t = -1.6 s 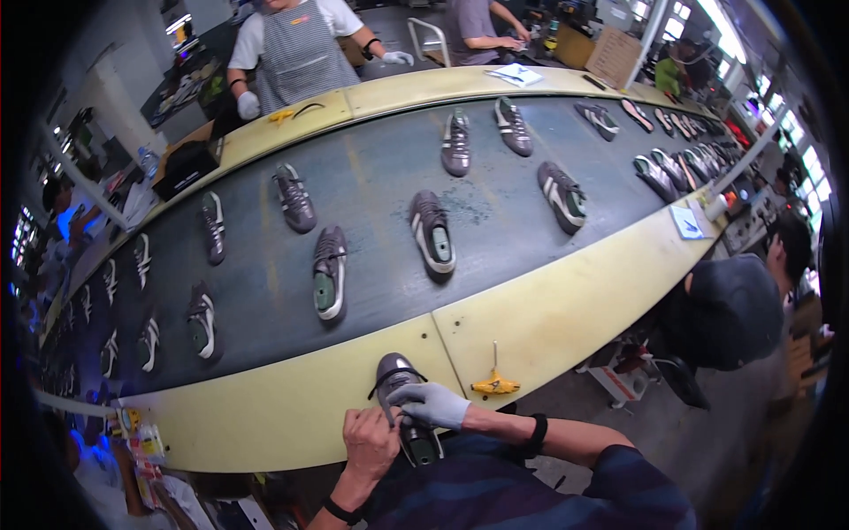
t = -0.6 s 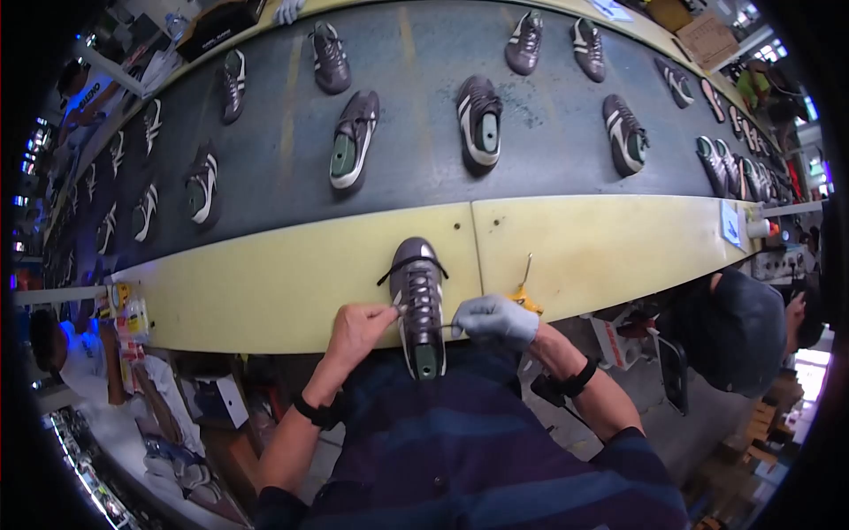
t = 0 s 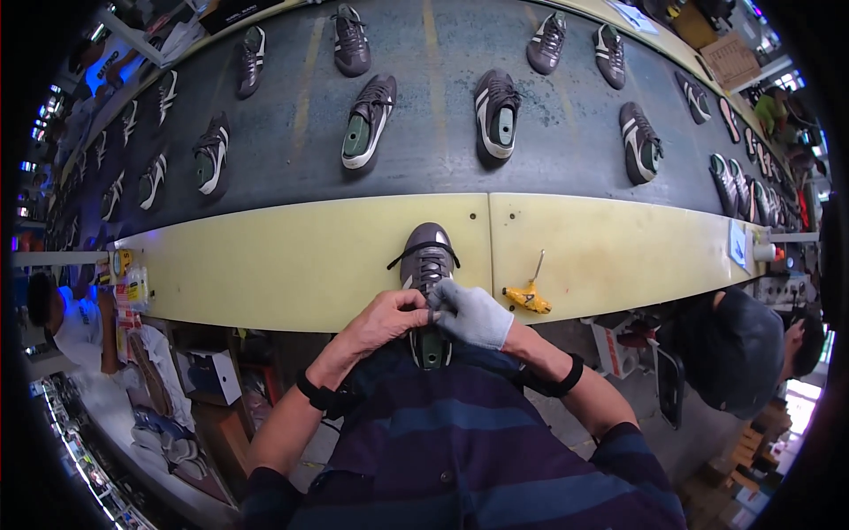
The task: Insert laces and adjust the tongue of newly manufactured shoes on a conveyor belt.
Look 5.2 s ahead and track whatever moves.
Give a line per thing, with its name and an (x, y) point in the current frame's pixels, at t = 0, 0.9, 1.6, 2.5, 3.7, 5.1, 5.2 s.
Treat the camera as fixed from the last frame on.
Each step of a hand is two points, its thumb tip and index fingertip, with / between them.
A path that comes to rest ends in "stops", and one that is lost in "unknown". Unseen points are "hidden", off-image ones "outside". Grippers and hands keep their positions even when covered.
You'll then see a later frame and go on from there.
gray sneaker with white stripes: (428, 291) (407, 303) (295, 120) stops
gray sneaker with white stripes: (367, 122) (367, 122) (369, 118) (478, 233) (476, 305) (500, 286) (499, 286)
yellow-handled hook tool: (528, 297) (528, 297) (528, 297) (528, 297) (528, 297) (560, 291) (560, 292)
short black strap: (427, 244) (427, 244) (427, 244) (427, 244) (477, 247) (484, 241) (484, 241)
left hand: (434, 312)/(425, 321) (391, 350)/(374, 308) (303, 185)/(291, 169) (396, 263)/(387, 237) (450, 273)/(448, 256) (512, 353)/(492, 370) (511, 355)/(491, 371)
right hand: (435, 310)/(435, 301) (463, 282)/(463, 285) (350, 156)/(379, 142) (501, 288)/(480, 244) (516, 309)/(519, 304) (558, 308)/(566, 284) (558, 303)/(566, 283)

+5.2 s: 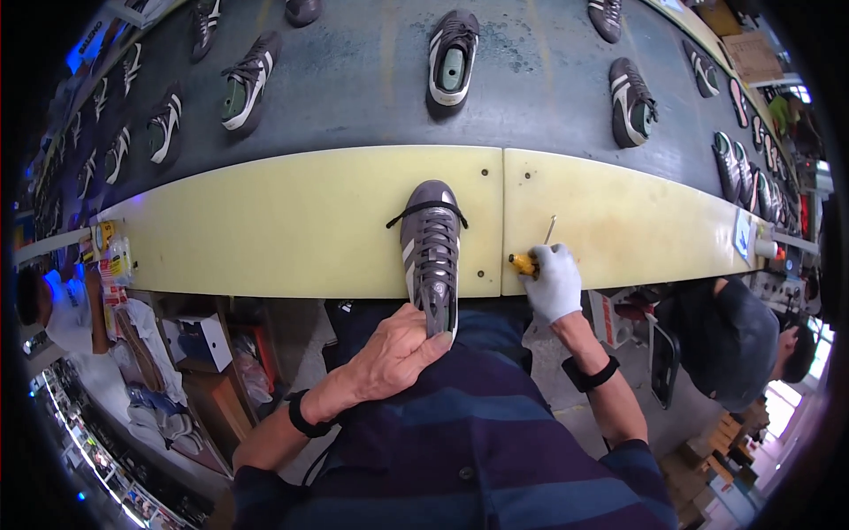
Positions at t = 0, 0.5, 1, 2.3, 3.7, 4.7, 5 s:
gray sneaker with white stripes: (432, 261) (432, 258) (435, 252) (437, 251) (452, 254) (455, 253) (461, 256)
yellow-handled hook tool: (529, 262) (476, 295) (502, 278) (471, 312) (545, 332) (529, 311) (534, 350)
left hand: (448, 339)/(431, 351) (440, 335)/(421, 355) (447, 335)/(424, 350) (454, 339)/(434, 350) (460, 352)/(438, 362) (468, 360)/(440, 368) (473, 365)/(444, 373)
right hand: (526, 274)/(536, 253) (480, 291)/(472, 283) (486, 302)/(491, 293) (482, 313)/(470, 302) (529, 362)/(533, 349) (516, 324)/(514, 315) (527, 361)/(521, 351)

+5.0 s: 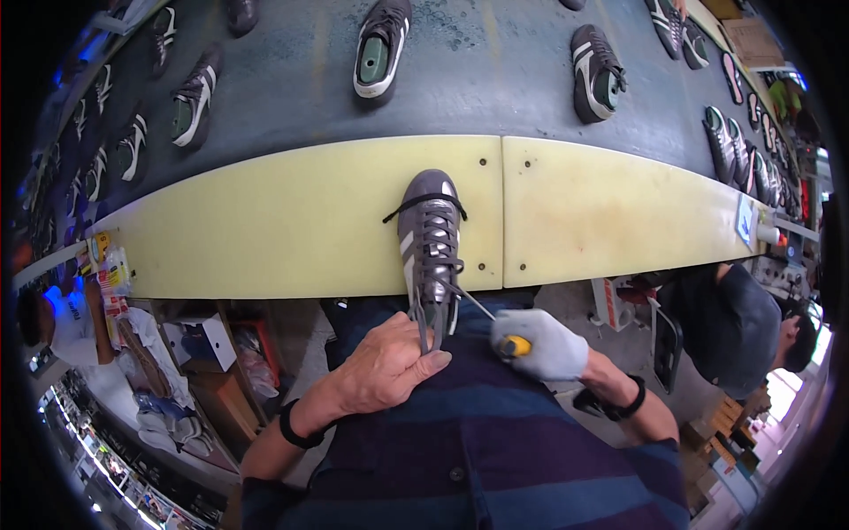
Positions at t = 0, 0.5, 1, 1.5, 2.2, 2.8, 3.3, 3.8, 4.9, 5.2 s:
gray sneaker with white stripes: (431, 252) (430, 255) (446, 251) (468, 248) (449, 251) (448, 257) (455, 263) (462, 265) (474, 261) (475, 260)
yellow-handled hook tool: (513, 343) (477, 336) (493, 321) (532, 284) (596, 255) stops
left hand: (445, 361)/(419, 369) (443, 373)/(410, 380) (464, 385)/(424, 388) (467, 386)/(427, 388) (433, 279)/(421, 251) (454, 283)/(451, 284) (430, 271)/(430, 265) (428, 272)/(416, 290) (468, 283)/(458, 283) (438, 293)/(430, 291)
right hand: (507, 354)/(500, 344) (496, 330)/(478, 326) (487, 318)/(478, 312) (516, 292)/(511, 284) (443, 255)/(442, 282) (475, 285)/(465, 273) (459, 255)/(450, 242) (478, 263)/(475, 260) (470, 280)/(481, 276) (506, 273)/(504, 272)

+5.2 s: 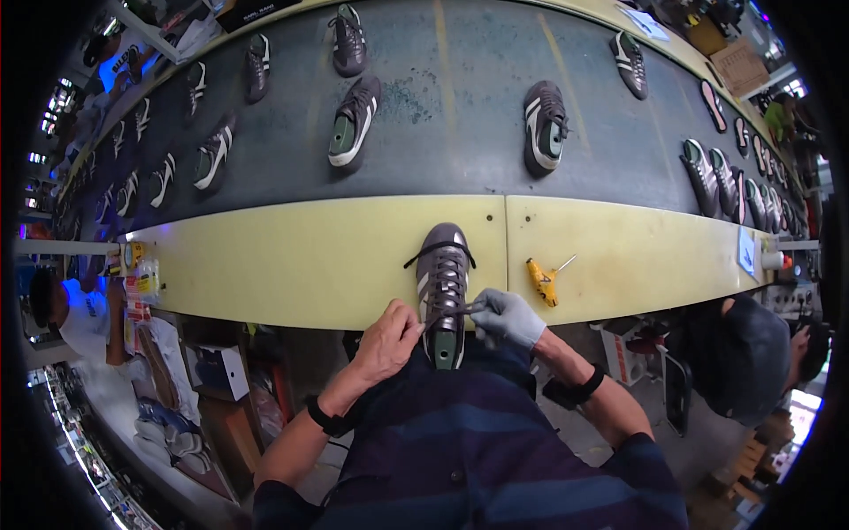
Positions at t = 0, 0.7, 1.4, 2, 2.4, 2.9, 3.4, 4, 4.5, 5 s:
gray sneaker with white stripes: (444, 294) (367, 335) (266, 124) (310, 128) stops
gray sneaker with white stripes: (353, 123) (353, 123) (374, 127) (509, 340) (472, 296) (474, 303) (479, 286) (487, 290) (516, 284) (495, 282)
short black strap: (442, 244) (410, 266) (431, 252) (470, 256) (483, 253) (476, 248) (487, 237) stops
left hand: (416, 323)/(410, 321) (384, 367)/(397, 334) (286, 164)/(282, 152) (458, 262)/(456, 257) (449, 268)/(461, 242) (441, 284)/(458, 256) (462, 323)/(467, 304) (498, 315)/(492, 305) (513, 283)/(498, 292) (517, 345)/(511, 341)
right hand: (475, 309)/(476, 310) (406, 219)/(409, 219) (394, 141)/(383, 142) (528, 390)/(541, 344) (452, 354)/(497, 307) (485, 305)/(501, 297) (542, 309)/(548, 336) (542, 287)/(547, 316) (531, 296)/(525, 298) (572, 262)/(569, 259)

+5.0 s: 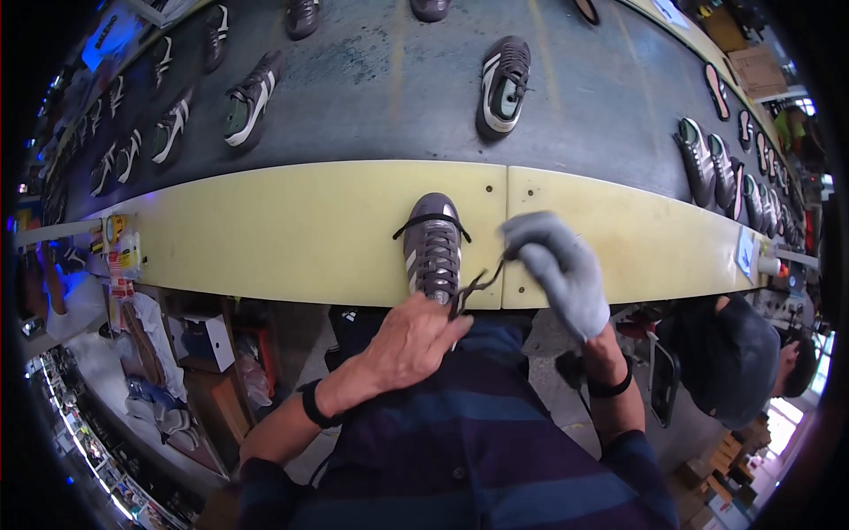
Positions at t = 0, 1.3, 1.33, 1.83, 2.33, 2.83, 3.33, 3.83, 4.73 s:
yellow-handled hook tool: hidden (495, 306) (487, 310) (509, 285) (524, 325) (468, 324) (501, 316) (493, 319) (479, 339)
left hand: (458, 334)/(453, 328) (468, 361)/(443, 362) (468, 361)/(443, 363) (470, 360)/(441, 363) (465, 361)/(438, 367) (466, 359)/(443, 361) (465, 365)/(437, 365) (470, 371)/(453, 365) (455, 369)/(440, 368)
right hand: (523, 250)/(521, 246) (488, 309)/(484, 297) (489, 312)/(482, 301) (492, 303)/(494, 292) (505, 352)/(508, 337) (475, 328)/(464, 311) (482, 343)/(483, 331) (480, 327)/(479, 315) (489, 336)/(478, 327)

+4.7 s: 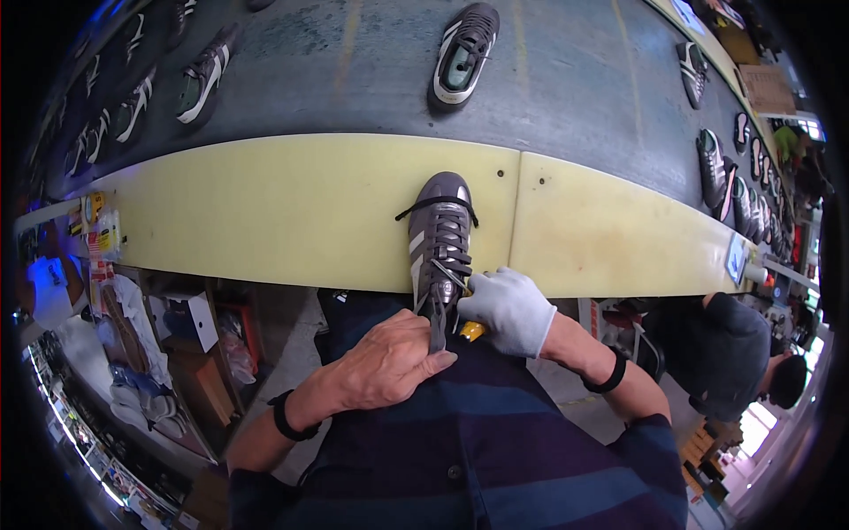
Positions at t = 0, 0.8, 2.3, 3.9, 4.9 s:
gray sneaker with white stripes: (440, 250) (442, 253) (451, 262) (448, 256) (455, 263)
yellow-handled hook tool: (472, 327) (496, 338) (519, 319) (560, 253) (560, 253)
left hand: (451, 362)/(435, 359) (461, 371)/(437, 369) (442, 408)/(412, 407) (466, 278)/(469, 275) (433, 257)/(429, 274)
right hand: (481, 325)/(471, 315) (499, 344)/(495, 334) (511, 333)/(505, 324) (494, 291)/(492, 267) (489, 268)/(481, 263)

